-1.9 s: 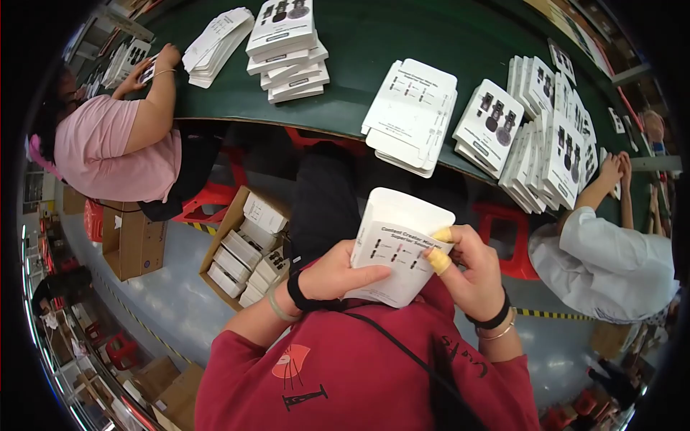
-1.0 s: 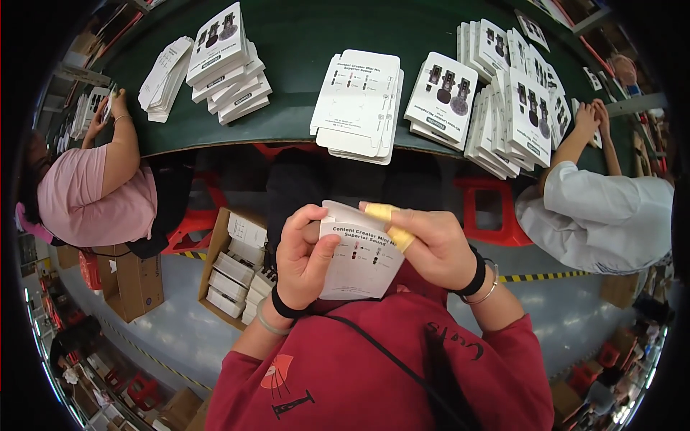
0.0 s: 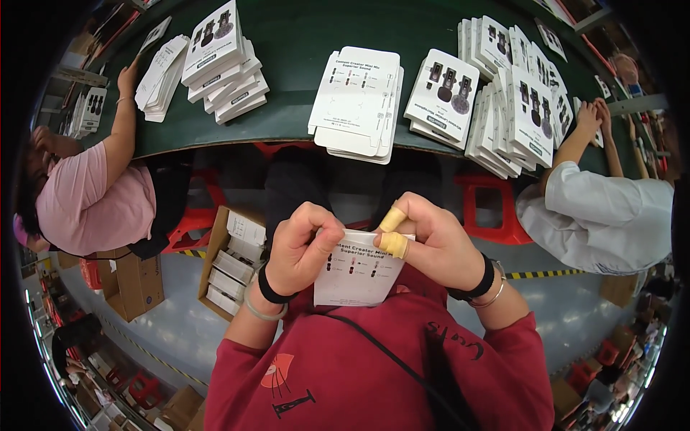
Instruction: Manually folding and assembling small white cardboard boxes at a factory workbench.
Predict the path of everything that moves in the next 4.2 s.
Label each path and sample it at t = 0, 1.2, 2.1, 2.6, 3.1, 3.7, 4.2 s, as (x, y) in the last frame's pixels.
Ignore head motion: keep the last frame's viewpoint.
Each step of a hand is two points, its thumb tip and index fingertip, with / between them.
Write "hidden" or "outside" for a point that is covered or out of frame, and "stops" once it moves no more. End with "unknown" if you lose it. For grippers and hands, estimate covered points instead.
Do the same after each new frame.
white microphone box: (357, 267) (450, 82) stops
white microphone box: (357, 97) (353, 90) (366, 243) (374, 242) (383, 250) (377, 267) (375, 276)
left hand: (339, 233)/(331, 233) (332, 86)/(317, 83) (353, 279)/(389, 237) (353, 236)/(358, 214) (361, 243)/(352, 202) (359, 239)/(358, 201) (372, 226)/(369, 226)
right hand: (383, 242)/(378, 235) (456, 133)/(450, 107) (405, 243)/(417, 224) (404, 241)/(405, 218) (413, 213)/(388, 192) (400, 245)/(386, 222) (407, 242)/(388, 229)

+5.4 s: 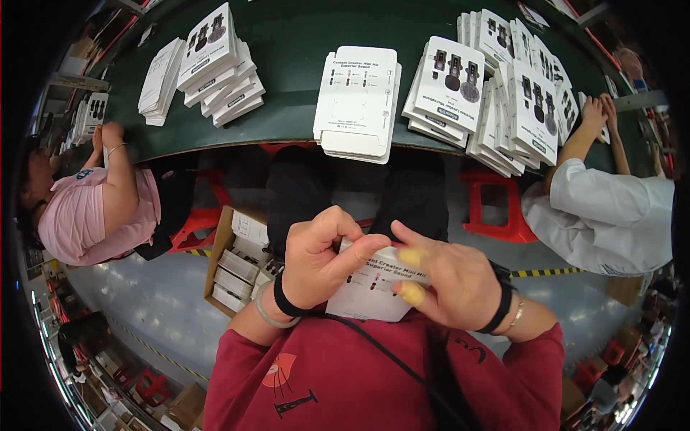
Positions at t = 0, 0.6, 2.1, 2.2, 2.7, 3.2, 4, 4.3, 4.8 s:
white microphone box: (372, 282) (447, 73) (457, 81) (457, 81) (457, 81) (457, 81) (457, 81) (457, 81) hidden
white microphone box: (357, 98) (358, 97) (364, 256) (360, 263) (368, 273) (362, 286) (363, 288) (384, 253) (464, 72)
left hand: (374, 243)/(354, 243) (348, 97)/(318, 85) (346, 266)/(350, 231) (340, 253)/(339, 219) (339, 258)/(343, 233) (342, 253)/(342, 239) (360, 261)/(338, 258) (341, 199)/(342, 203) (338, 94)/(315, 85)
right hand: (404, 281)/(404, 252) (456, 110)/(449, 83) (390, 260)/(395, 235) (390, 263)/(393, 235) (404, 240)/(378, 216) (385, 268)/(370, 245) (387, 284)/(388, 261) (426, 267)/(415, 242) (473, 112)/(471, 90)

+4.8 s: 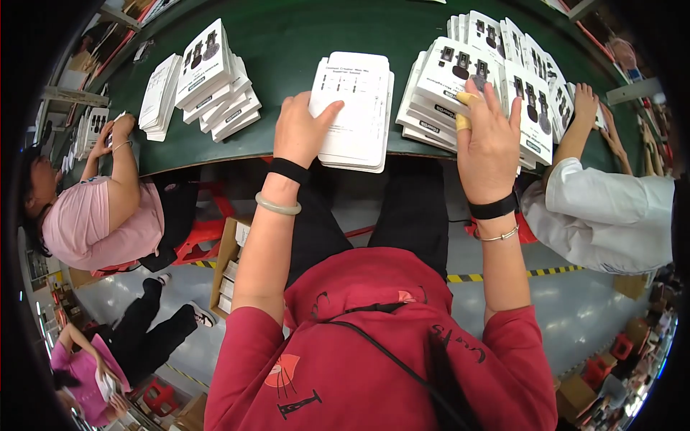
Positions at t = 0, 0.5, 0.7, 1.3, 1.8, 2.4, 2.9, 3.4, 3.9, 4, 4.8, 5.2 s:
white microphone box: (351, 105) (376, 175) (378, 211) (373, 255) (377, 259) (378, 271) (370, 284) (367, 290) (367, 293) (367, 293) (469, 74) (473, 78)
white microphone box: hidden (350, 112) (350, 112) (350, 112) (350, 112) (350, 112) (350, 112) (350, 112) (350, 112) (350, 112) (352, 107) (353, 133)
left hand: (336, 104)/(313, 95) (342, 198)/(340, 193) (348, 232)/(349, 224) (355, 296)/(391, 247) (360, 275)/(370, 242) (344, 264)/(338, 220) (350, 267)/(340, 235) (354, 251)/(358, 240) (357, 261)/(343, 264) (359, 261)/(343, 265) (339, 113)/(313, 103) (305, 150)/(305, 150)
right hand: (468, 117)/(465, 95) (396, 179)/(408, 147) (402, 197)/(414, 172) (403, 256)/(416, 235) (404, 265)/(413, 247) (419, 238)/(393, 218) (403, 270)/(386, 246) (396, 269)/(377, 247) (395, 275)/(393, 266) (395, 280)/(396, 269) (483, 119)/(474, 97) (439, 159)/(437, 128)

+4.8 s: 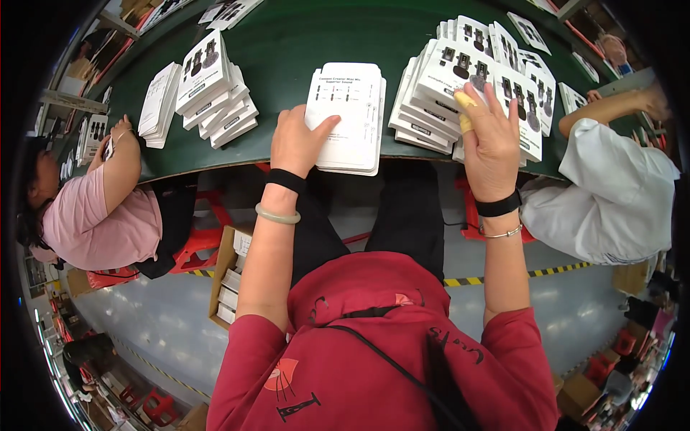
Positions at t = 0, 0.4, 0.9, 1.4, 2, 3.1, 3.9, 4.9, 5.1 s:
white microphone box: (345, 113) (345, 136) (359, 257) (359, 265) (359, 269) (350, 291) (481, 68) (468, 69) (468, 69)
white microphone box: hidden hidden (341, 116) (341, 116) (341, 116) (341, 116) (341, 116) (353, 239) (355, 258)
left hand: (332, 119)/(307, 110) (299, 154)/(300, 154) (347, 305)/(380, 251) (353, 293)/(365, 261) (326, 259)/(320, 225) (328, 259)/(321, 257) (331, 134)/(299, 110) (342, 284)/(361, 241) (349, 302)/(382, 250)
right hand: (471, 119)/(461, 98) (428, 157)/(424, 127) (378, 251)/(388, 233) (391, 264)/(396, 249) (397, 234)/(369, 216) (376, 271)/(366, 259) (516, 117)/(522, 90) (376, 243)/(383, 214) (391, 261)/(396, 236)

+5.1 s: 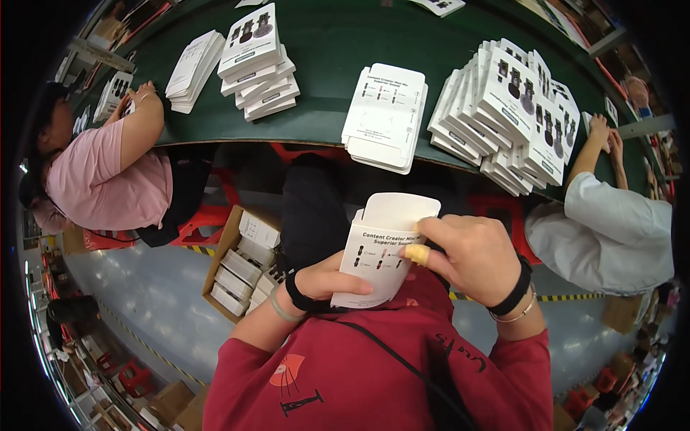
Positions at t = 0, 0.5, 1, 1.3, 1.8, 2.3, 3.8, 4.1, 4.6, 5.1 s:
white microphone box: (383, 250) (386, 249) (393, 258) (383, 267) (379, 273) (374, 276) (306, 85) (303, 96) stops
white microphone box: (386, 112) (386, 112) (386, 112) (386, 112) (386, 112) (386, 112) (386, 112) (386, 112) (382, 103) (362, 216)
stack of white microphone boxes: (259, 62) (259, 62) (259, 62) (259, 62) (259, 62) (259, 62) (219, 67) stops
left hand: (372, 292)/(407, 247) (370, 254)/(370, 220) (370, 250)/(368, 211) (364, 246)/(360, 213) (370, 231)/(373, 223) (364, 239)/(358, 240) (274, 79)/(275, 69) (346, 99)/(334, 86) (367, 100)/(351, 96) (352, 245)/(368, 210)
right hand: (418, 257)/(427, 234) (416, 253)/(422, 231) (427, 241)/(407, 219) (413, 265)/(401, 239) (413, 248)/(397, 230) (411, 265)/(413, 255) (328, 128)/(311, 108) (368, 144)/(360, 119) (410, 142)/(406, 116) (392, 208)/(398, 189)

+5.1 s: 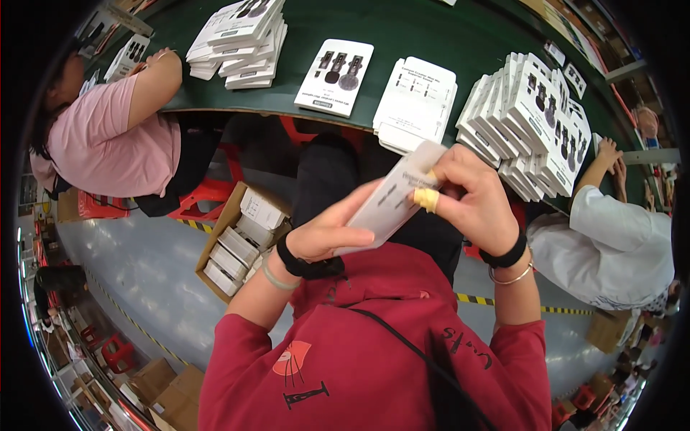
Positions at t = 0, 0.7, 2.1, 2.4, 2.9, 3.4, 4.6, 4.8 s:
white microphone box: (390, 199) (382, 251) (393, 287) (390, 295) (388, 289) (377, 271) (336, 52) (339, 68)
left hand: (378, 227)/(394, 195) (371, 270)/(392, 243) (362, 256)/(355, 216) (370, 259)/(369, 217) (366, 251)/(384, 229) (366, 233)/(372, 226) (294, 103)/(286, 73) (320, 103)/(321, 86)
right hand: (421, 195)/(428, 178) (410, 249)/(411, 230) (417, 279)/(404, 252) (412, 292)/(402, 264) (412, 275)/(398, 245) (405, 249)/(389, 229) (436, 204)/(428, 183) (408, 231)/(396, 216)

